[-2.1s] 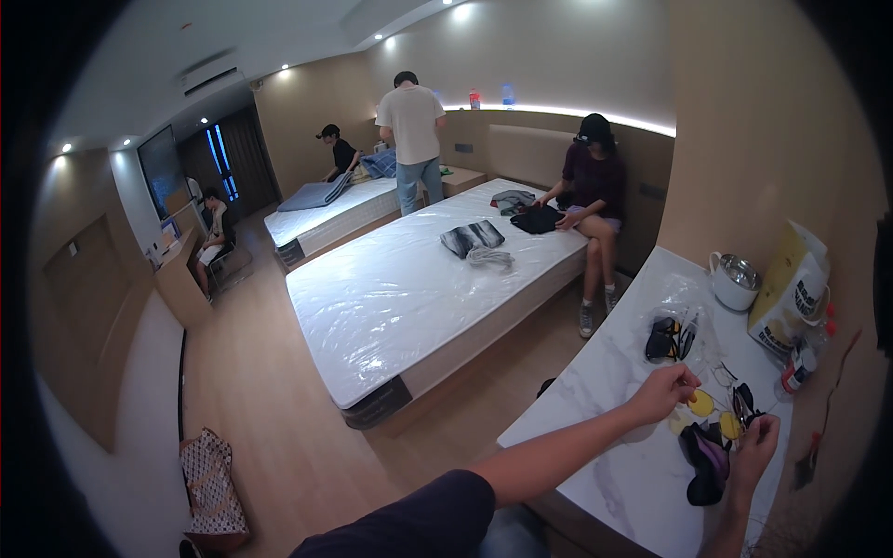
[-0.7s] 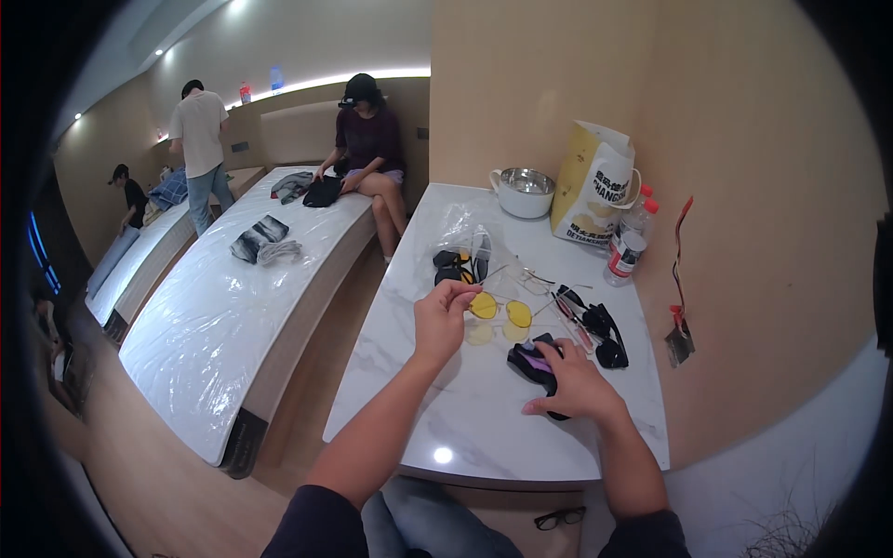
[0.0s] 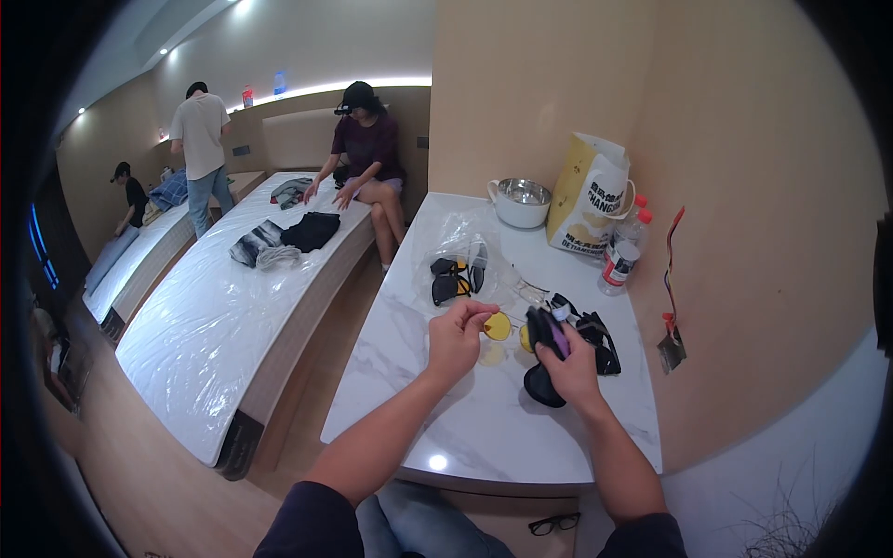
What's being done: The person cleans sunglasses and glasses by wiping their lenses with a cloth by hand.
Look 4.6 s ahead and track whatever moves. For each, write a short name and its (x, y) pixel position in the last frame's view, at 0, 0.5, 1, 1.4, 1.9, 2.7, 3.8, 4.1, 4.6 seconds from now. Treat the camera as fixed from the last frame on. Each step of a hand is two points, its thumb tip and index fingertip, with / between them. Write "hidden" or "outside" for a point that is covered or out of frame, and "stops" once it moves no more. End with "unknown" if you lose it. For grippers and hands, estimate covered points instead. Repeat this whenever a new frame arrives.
yellow-lens sunglasses: (513, 331) (512, 328) (516, 329) (511, 325) (509, 318) (506, 313) (517, 330) (508, 328) hidden
black and purple cleaning cloth: (546, 356) (546, 350) (541, 354) (529, 357) (548, 344) (534, 343) (530, 351) (527, 352) (481, 340)
left hand: (481, 312)/(487, 309) (479, 310)/(486, 309) (484, 310)/(491, 310) (477, 308)/(483, 308) (467, 306)/(473, 303) (471, 295)/(475, 296) (492, 312)/(492, 310) (486, 312)/(488, 310) (431, 294)/(435, 292)
right hand: (539, 347)/(550, 325) (543, 344)/(552, 325) (537, 352)/(544, 331) (534, 359)/(537, 331) (547, 348)/(554, 322) (534, 340)/(542, 315) (519, 339)/(523, 331) (514, 339)/(518, 329) (475, 335)/(483, 322)

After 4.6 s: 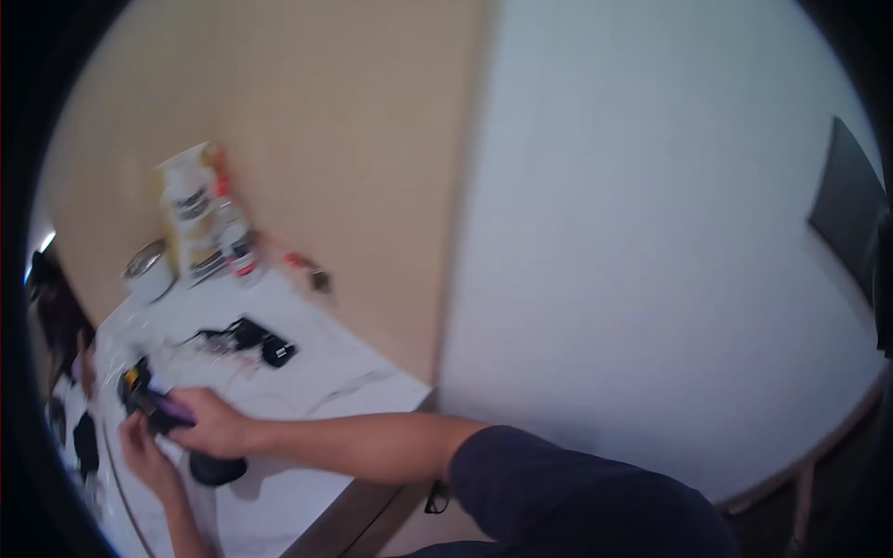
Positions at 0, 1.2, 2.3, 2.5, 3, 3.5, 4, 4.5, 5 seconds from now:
yellow-lens sunglasses: hidden (196, 406) (185, 400) (175, 395) (179, 377) (216, 374) (221, 364) (213, 381) (205, 400)
black and purple cleaning cloth: (179, 428) (215, 418) (211, 411) (211, 433) (250, 421) stops
left hand: (144, 415)/(146, 410) (175, 402)/(176, 398) (161, 399)/(162, 397) (158, 397)/(159, 396) (144, 391)/(149, 393) (202, 377)/(210, 379) (173, 375)/(183, 345) (179, 399)/(192, 388) (191, 437)/(188, 418)
right hand: (180, 426)/(177, 407) (205, 418)/(200, 391) (200, 409)/(197, 389) (205, 432)/(196, 408) (226, 405)/(221, 359) (213, 374)/(208, 366) (237, 362)/(235, 353) (226, 367)/(212, 357) (214, 382)/(189, 368)

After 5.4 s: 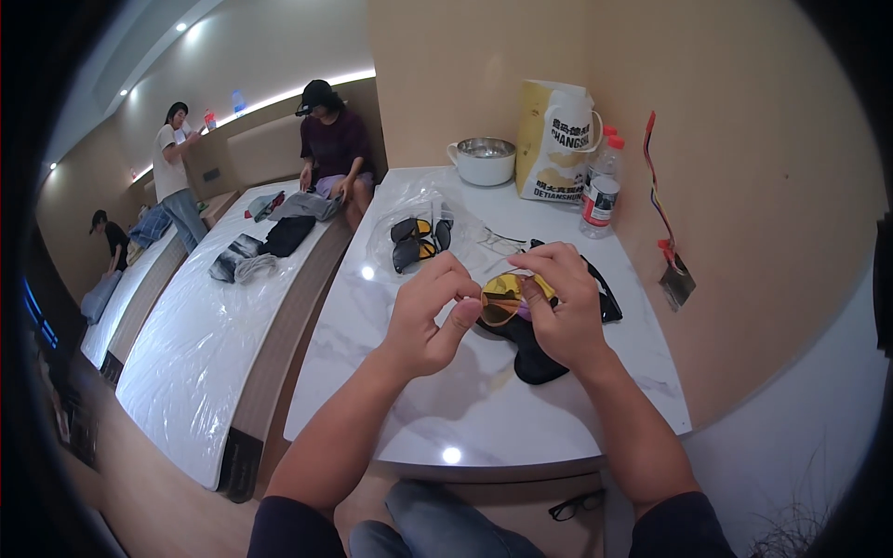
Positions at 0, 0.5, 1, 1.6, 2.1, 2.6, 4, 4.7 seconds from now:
yellow-lens sunglasses: (513, 294) (516, 291) (538, 273) (505, 238) (459, 218) (465, 228) (503, 260) (508, 265)
black and purple cleaning cloth: (529, 343) (529, 343) (529, 343) (505, 339) (526, 303) (539, 303) (532, 301) (557, 285)
left hand: (483, 307)/(469, 298) (492, 297)/(487, 289) (503, 292)/(500, 275) (457, 257)/(456, 247) (417, 243)/(421, 236) (423, 248)/(427, 241) (456, 277)/(461, 268) (453, 281)/(464, 266)
right hand: (524, 286)/(513, 264) (545, 285)/(536, 264) (566, 266)/(557, 249) (516, 345)/(505, 297) (528, 287)/(536, 263) (524, 273)/(522, 276) (521, 289)/(526, 260) (551, 267)/(561, 248)

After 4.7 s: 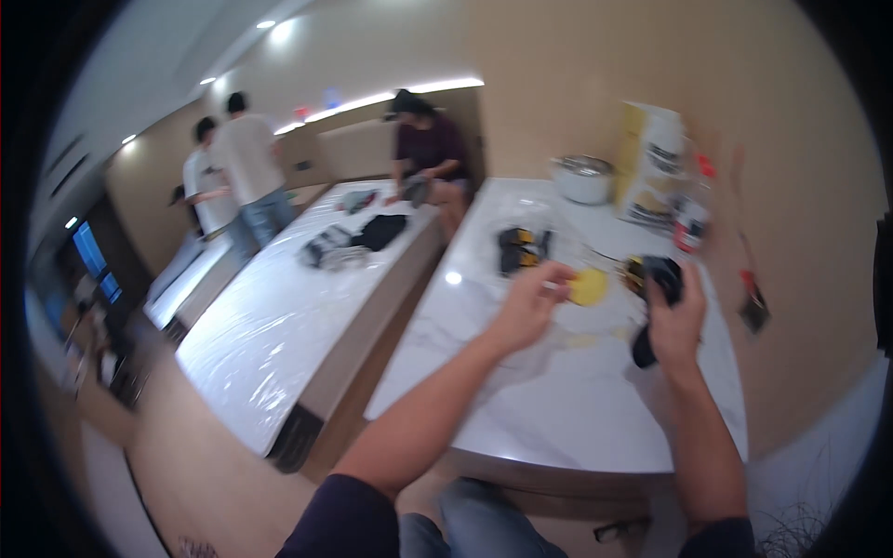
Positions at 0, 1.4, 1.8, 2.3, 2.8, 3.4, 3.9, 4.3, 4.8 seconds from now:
black and purple cleaning cloth: (657, 301) (647, 303) (646, 304) (665, 297) (653, 303) (607, 325) (623, 316) stops
left hand: (560, 290)/(572, 277) (573, 286)/(577, 272) (577, 289)/(582, 276) (572, 290)/(577, 279) (580, 298)/(584, 284) (584, 304)/(588, 287) stops
right hand: (649, 286)/(660, 269) (647, 292)/(656, 268) (646, 294)/(656, 268) (656, 285)/(667, 261) (645, 291)/(654, 267) (602, 319)/(606, 291) (616, 308)/(622, 282) stops

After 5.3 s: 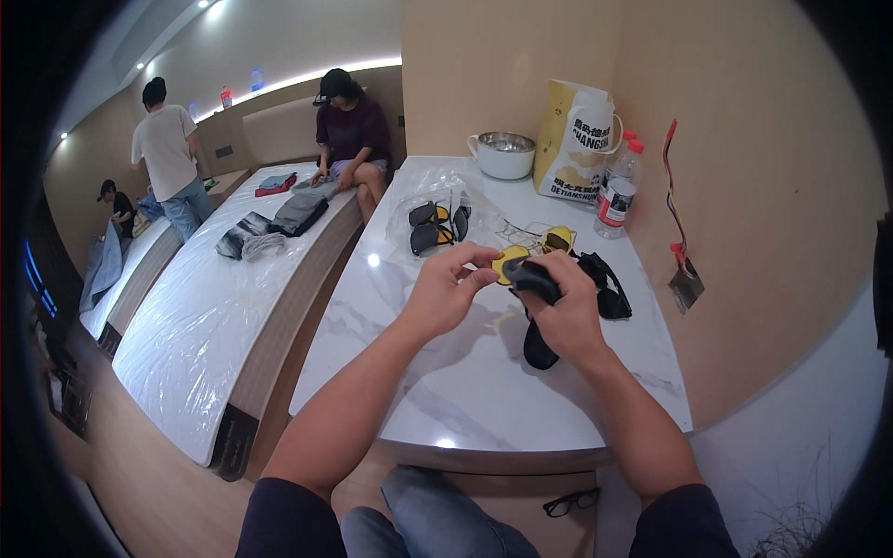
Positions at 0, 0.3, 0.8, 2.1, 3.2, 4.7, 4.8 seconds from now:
yellow-lens sunglasses: (534, 252) (535, 248) (539, 253) (534, 249) (525, 251) (480, 247) (475, 234)
black and purple cleaning cloth: (536, 300) (540, 298) (530, 306) (515, 346) stops
left hand: (496, 275)/(499, 258) (495, 273)/(497, 257) (499, 280)/(503, 263) (481, 259)/(486, 247) (472, 248)/(482, 238) (412, 249)/(402, 230) (419, 247)/(407, 230)
right hand: (524, 293)/(526, 266) (527, 288)/(529, 263) (518, 294)/(520, 268) (604, 232)/(585, 226) (583, 238)/(563, 245) (503, 251)/(489, 255) (489, 235)/(478, 239)

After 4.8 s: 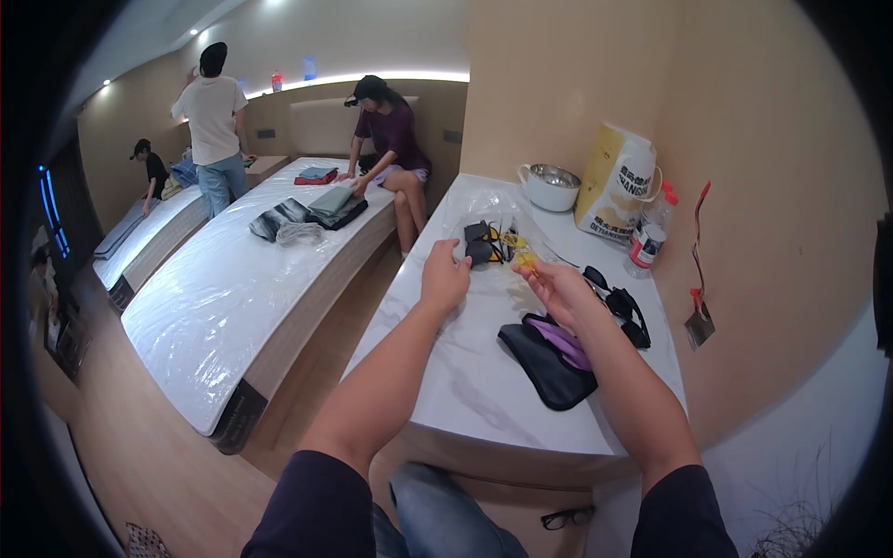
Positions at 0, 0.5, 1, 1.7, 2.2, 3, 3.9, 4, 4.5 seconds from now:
yellow-lens sunglasses: (520, 257) (497, 237) stops
black thick-framed sunglasses: (629, 318) (629, 318) (629, 317) (628, 316) (650, 301) (570, 310) (570, 292) (574, 292) (534, 254)
left hand: (466, 261)/(457, 243) (461, 261)/(460, 245) (457, 237)/(454, 238) (473, 244)/(474, 249) (476, 248)/(476, 253) (532, 310)/(537, 298) (512, 254)/(509, 255) (513, 258)/(510, 260) (473, 236)/(473, 239)
right hand: (533, 259)/(522, 262) (561, 273)/(557, 260) (600, 310)/(608, 305) (622, 304)/(630, 296) (657, 309)/(660, 293) (570, 315)/(567, 302) (600, 281)/(600, 284) (604, 280)/(605, 283) (565, 310)/(580, 304)

